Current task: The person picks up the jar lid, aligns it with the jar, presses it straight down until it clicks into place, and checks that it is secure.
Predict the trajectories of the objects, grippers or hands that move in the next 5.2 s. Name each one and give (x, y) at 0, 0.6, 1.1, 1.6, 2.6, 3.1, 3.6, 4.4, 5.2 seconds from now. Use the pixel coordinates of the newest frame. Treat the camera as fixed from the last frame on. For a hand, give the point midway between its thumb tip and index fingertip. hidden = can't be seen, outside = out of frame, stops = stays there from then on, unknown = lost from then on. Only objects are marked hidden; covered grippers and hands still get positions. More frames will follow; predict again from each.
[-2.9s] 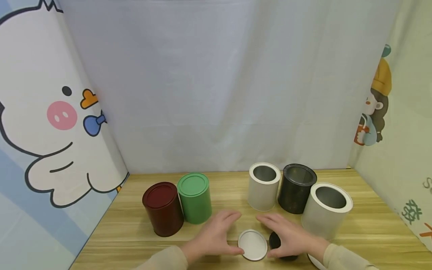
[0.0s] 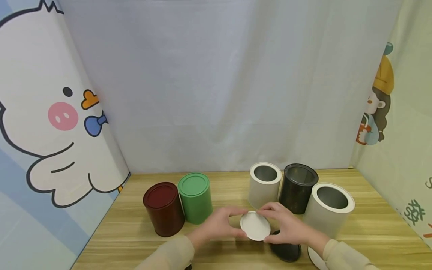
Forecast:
round white can lid: (255, 226) (257, 206) (260, 194) (263, 183) (265, 171) stops
left hand: (244, 218) (244, 199) (247, 188) (251, 179) (254, 169) (253, 169) (254, 169) stops
right hand: (254, 220) (256, 203) (260, 192) (264, 181) (266, 170) stops

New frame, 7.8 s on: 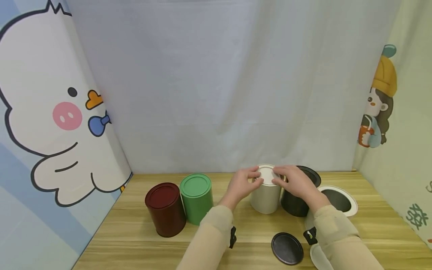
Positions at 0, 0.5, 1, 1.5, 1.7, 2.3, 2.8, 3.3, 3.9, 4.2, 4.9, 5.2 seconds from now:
round black can lid: (288, 248) (288, 248) (288, 248) (288, 248) (288, 248) (288, 248) (288, 249) (286, 249) (286, 247) (284, 238) (287, 210) (291, 198)
left hand: (257, 173) (254, 172) (255, 187) (264, 215) (268, 224) (274, 239) (273, 242) (273, 241) (270, 238) (269, 230) (271, 204) (275, 192)
right hand: (267, 173) (268, 174) (272, 183) (273, 212) (275, 225) (282, 241) (282, 243) (279, 242) (277, 241) (277, 232) (280, 207) (285, 195)

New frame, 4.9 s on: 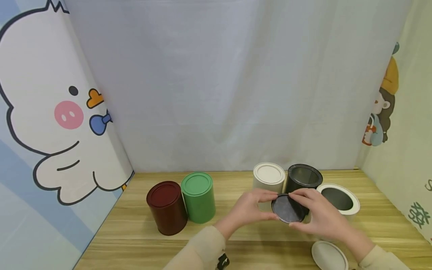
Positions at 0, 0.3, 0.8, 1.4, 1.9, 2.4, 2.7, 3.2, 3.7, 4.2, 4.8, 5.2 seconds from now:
round black can lid: (288, 208) (292, 196) (301, 184) (306, 175) stops
left hand: (272, 202) (276, 191) (283, 180) (288, 173) (289, 173) (290, 175) (289, 177) (289, 178) (293, 183) unknown
right hand: (282, 205) (286, 194) (293, 182) (297, 173) (298, 173) stops

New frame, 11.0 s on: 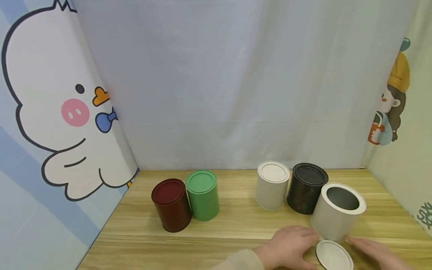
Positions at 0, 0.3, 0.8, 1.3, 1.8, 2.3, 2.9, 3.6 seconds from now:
round white can lid: (335, 256) (335, 256) (333, 257) (326, 257) (319, 257) (319, 256) (319, 252) (316, 230)
left hand: (309, 246) (309, 247) (304, 251) (303, 252) (302, 251) (299, 252) (301, 244) (296, 221)
right hand: (339, 249) (334, 251) (326, 251) (316, 251) (311, 251) (309, 251) (308, 247) (307, 227)

